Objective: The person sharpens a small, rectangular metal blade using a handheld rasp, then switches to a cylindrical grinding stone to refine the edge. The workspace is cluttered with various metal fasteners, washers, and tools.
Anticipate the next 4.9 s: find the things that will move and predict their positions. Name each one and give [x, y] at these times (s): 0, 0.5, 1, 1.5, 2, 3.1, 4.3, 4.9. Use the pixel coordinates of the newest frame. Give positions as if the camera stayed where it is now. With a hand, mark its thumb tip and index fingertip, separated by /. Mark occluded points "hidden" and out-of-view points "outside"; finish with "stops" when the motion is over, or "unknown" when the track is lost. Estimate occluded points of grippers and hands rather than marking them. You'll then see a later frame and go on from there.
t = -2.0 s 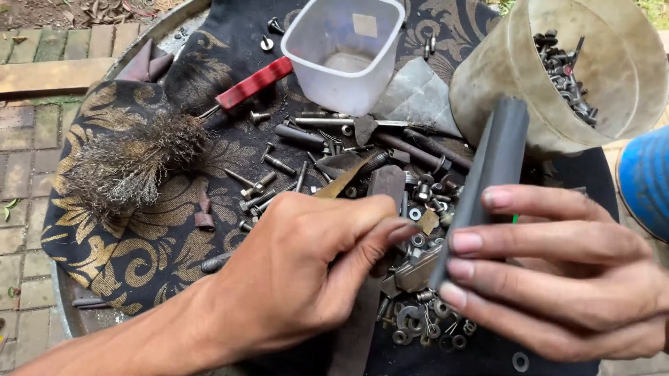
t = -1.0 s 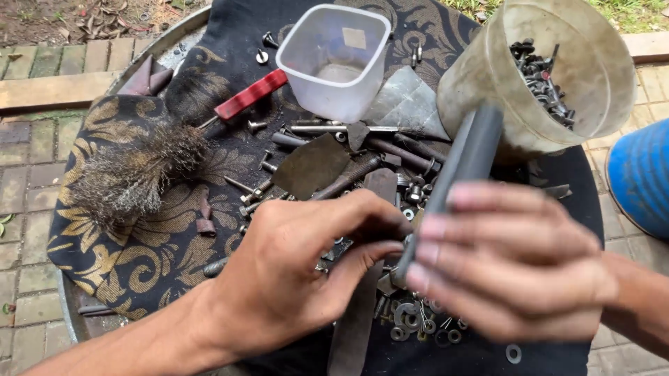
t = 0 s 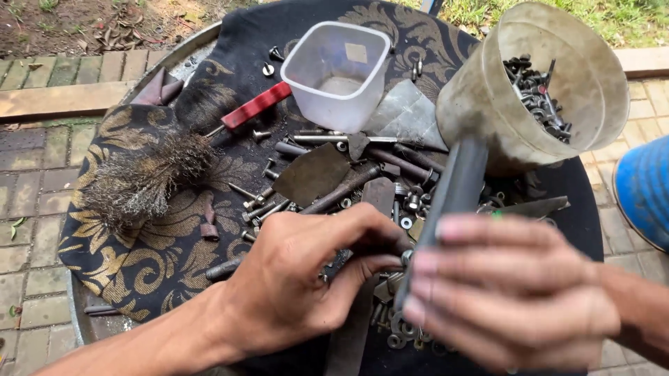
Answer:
folded dark gray sandpaper: [447, 209] [452, 168] [451, 227] [445, 175] [444, 165] [430, 178] [505, 197] [474, 172]
small silver hex-head bolt: [407, 257] [403, 253] [414, 271] [405, 261] [396, 243] hidden hidden hidden
large bolt with round flanged head: hidden hidden hidden hidden hidden hidden [324, 141] [301, 121]
left hand: [390, 257]/[392, 246] [386, 258]/[396, 246] [401, 267]/[398, 252] [393, 255]/[408, 245] [391, 242]/[389, 228] [359, 225]/[341, 222] [341, 178]/[337, 151] [319, 155]/[308, 134]
right hand: [443, 299]/[410, 299] [434, 298]/[409, 289] [431, 310]/[416, 302] [463, 221]/[440, 201] [449, 154]/[440, 150] [399, 186]/[403, 165] [505, 222]/[460, 160] [476, 183]/[446, 142]

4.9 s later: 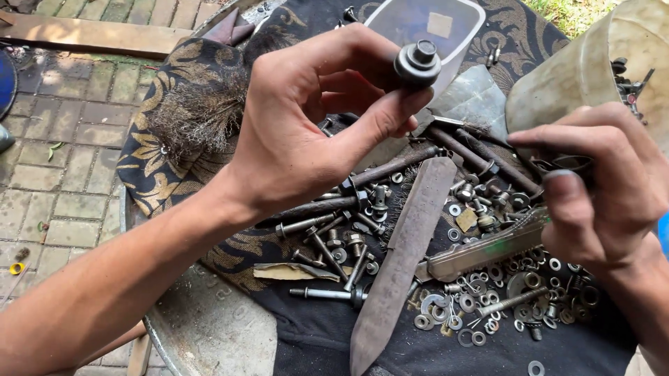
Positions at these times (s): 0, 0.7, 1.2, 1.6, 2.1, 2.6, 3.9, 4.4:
folded dark gray sandpaper: [559, 165] [537, 171] [529, 194] [524, 158] [534, 190] [546, 171] [551, 198] [560, 162]
large bolt with round flanged head: [417, 65] [471, 214] [472, 223] [464, 222] [477, 225] [474, 227] [474, 237] [473, 237]
left hand: [424, 105]/[419, 81] [447, 221]/[458, 206] [437, 218]/[461, 210] [432, 215]/[464, 213] [433, 213]/[463, 210] [424, 217]/[468, 215] [432, 230]/[464, 238] [430, 233]/[467, 243]
right hand: [563, 175]/[531, 130] [540, 248]/[524, 230] [527, 282]/[494, 239] [525, 279]/[484, 236] [541, 305]/[497, 263] [514, 273]/[492, 255] [520, 274]/[496, 282] [500, 286]/[496, 279]

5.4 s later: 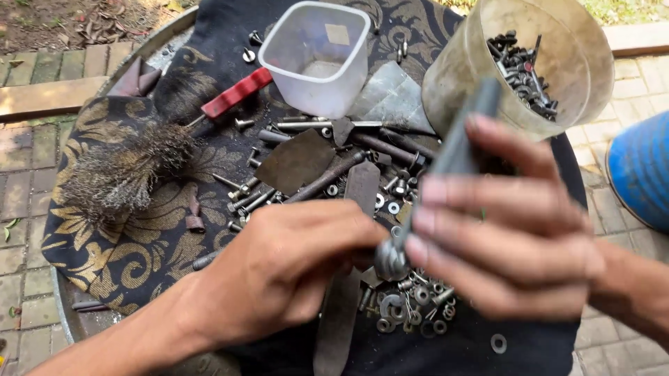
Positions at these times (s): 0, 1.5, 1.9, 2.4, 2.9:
folded dark gray sandpaper: [455, 157] [440, 167] [434, 199] [431, 146] [448, 128]
large bolt with round flanged head: [389, 259] [378, 242] [380, 243] [364, 212] [342, 222]
left hand: [343, 246]/[386, 250] [355, 234]/[364, 238] [355, 228]/[361, 238] [347, 207]/[353, 198] [349, 245]/[285, 262]
right hand: [422, 233]/[412, 241] [417, 285]/[400, 283] [432, 271]/[398, 278] [424, 149]/[419, 131] [452, 126]/[432, 100]

